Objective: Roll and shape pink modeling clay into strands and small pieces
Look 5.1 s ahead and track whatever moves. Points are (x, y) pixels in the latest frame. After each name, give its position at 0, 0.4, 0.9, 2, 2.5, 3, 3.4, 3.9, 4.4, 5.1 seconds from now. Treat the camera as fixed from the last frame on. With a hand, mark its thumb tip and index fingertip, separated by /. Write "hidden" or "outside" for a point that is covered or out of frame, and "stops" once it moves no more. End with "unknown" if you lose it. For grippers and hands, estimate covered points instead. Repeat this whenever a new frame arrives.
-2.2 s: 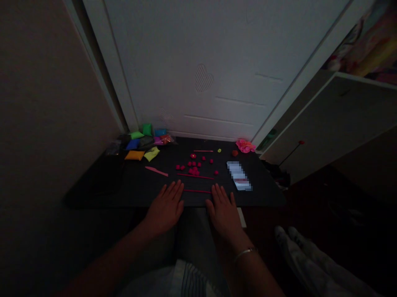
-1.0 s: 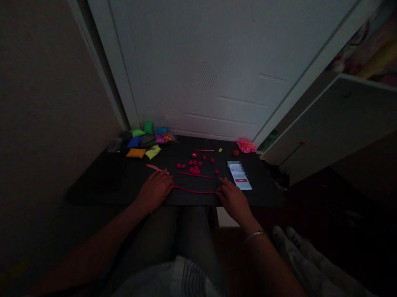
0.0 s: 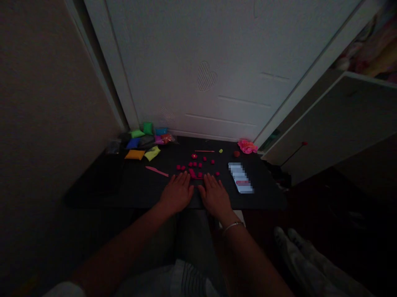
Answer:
left hand: (193, 188)/(191, 176) (192, 189)/(191, 178) (194, 188)/(196, 178) (192, 188)/(194, 179) (188, 188)/(192, 178) (182, 187)/(187, 175) (191, 189)/(195, 179) stops

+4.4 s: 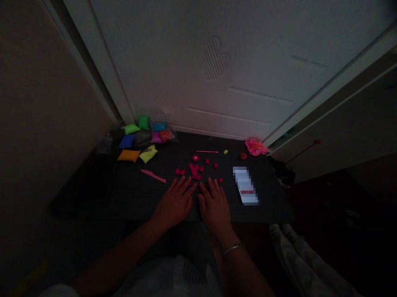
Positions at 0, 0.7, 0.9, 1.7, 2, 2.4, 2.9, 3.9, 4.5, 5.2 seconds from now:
left hand: (192, 199)/(197, 185) (191, 198)/(195, 183) (191, 198)/(195, 184) (182, 182)/(183, 179) (185, 183)/(182, 182) (179, 188)/(178, 187) (175, 184)/(175, 184) stops

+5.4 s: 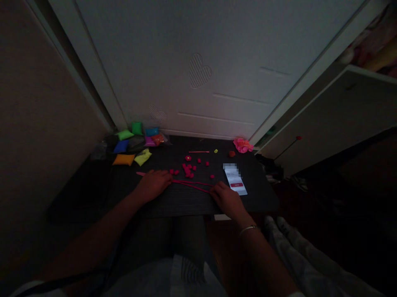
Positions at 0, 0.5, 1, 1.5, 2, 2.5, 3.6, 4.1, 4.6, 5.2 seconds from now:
long pink clay strand: (191, 186) (191, 186) (192, 186) (192, 187) (193, 189) (193, 189) (189, 194) (191, 199) stops
left hand: (170, 182)/(170, 183) (171, 181)/(170, 182) (171, 181)/(170, 182) (169, 182)/(171, 183) (166, 184)/(173, 181) (165, 184)/(174, 180) (174, 202)/(181, 189) (175, 200)/(178, 188) (178, 182)/(179, 182) (189, 183)/(188, 184)
right hand: (212, 193)/(211, 193) (212, 193)/(211, 194) (209, 192)/(207, 190) (176, 195)/(176, 182) (172, 198)/(174, 183) (170, 198)/(172, 184) (197, 214)/(201, 195) (206, 195)/(205, 184) (197, 184)/(196, 184) (195, 184)/(195, 184)

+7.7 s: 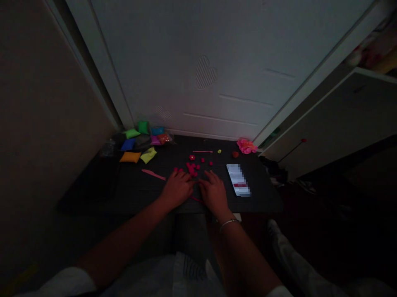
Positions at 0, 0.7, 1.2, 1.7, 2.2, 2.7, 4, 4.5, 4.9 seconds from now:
long pink clay strand: (195, 200) (191, 197) (192, 198) (193, 189) (191, 190) (187, 190) (193, 191) stops
left hand: (192, 188)/(194, 185) (169, 191)/(172, 186) (171, 189)/(171, 189) (173, 187)/(176, 178) (183, 192)/(185, 181) (182, 192)/(185, 180) (174, 186)/(178, 171) (166, 179)/(169, 167) (164, 178)/(166, 166)
right hand: (201, 184)/(198, 181) (213, 202)/(212, 197) (213, 200)/(212, 199) (212, 192)/(209, 184) (197, 193)/(200, 182) (190, 192)/(194, 180) (212, 182)/(211, 180) (184, 206)/(191, 189) (183, 215)/(192, 197)

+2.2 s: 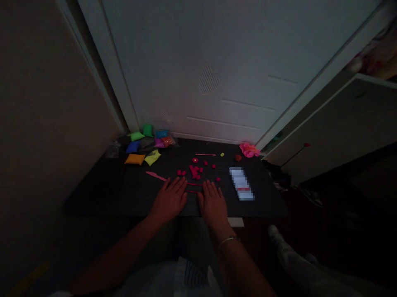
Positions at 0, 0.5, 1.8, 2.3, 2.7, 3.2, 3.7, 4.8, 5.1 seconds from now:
long pink clay strand: (194, 192) (191, 192) (197, 194) (193, 193) (194, 193) (194, 195) (195, 198) (195, 202) (199, 204)
left hand: (187, 195)/(189, 183) (186, 194)/(189, 182) (178, 188)/(181, 174) (170, 181)/(173, 169) (168, 180)/(170, 168) (166, 181)/(170, 169) (167, 180)/(171, 169) (176, 189)/(183, 176) (187, 212)/(198, 199)
right hand: (200, 195)/(204, 184) (194, 194)/(198, 182) (215, 185)/(214, 183) (187, 208)/(195, 191) (186, 218)/(196, 199) (187, 226)/(196, 205) (188, 229)/(197, 208) (200, 223)/(196, 208) (205, 219)/(199, 213)

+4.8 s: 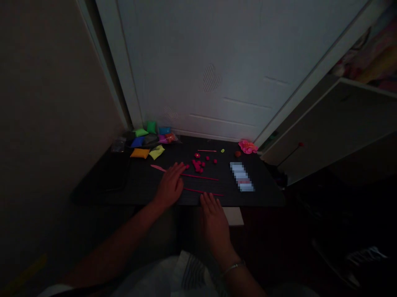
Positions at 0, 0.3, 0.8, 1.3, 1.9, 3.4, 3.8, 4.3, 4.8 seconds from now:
long pink clay strand: (198, 191) (203, 192) (198, 185) (199, 182) (197, 182) (197, 181) (197, 186) (196, 190) (198, 189)
left hand: (181, 180)/(187, 167) (192, 201)/(202, 188) (183, 196)/(183, 181) (180, 193)/(181, 180) (171, 181)/(171, 170) (170, 181)/(170, 170) (170, 181)/(170, 170) (175, 187)/(177, 180) (175, 185)/(175, 186)
right hand: (204, 212)/(200, 198) (208, 208)/(202, 203) (218, 196)/(214, 192) (209, 197)/(203, 190) (195, 208)/(204, 190) (194, 205)/(204, 189) (194, 208)/(204, 191) (216, 202)/(216, 190) (224, 193)/(222, 193)

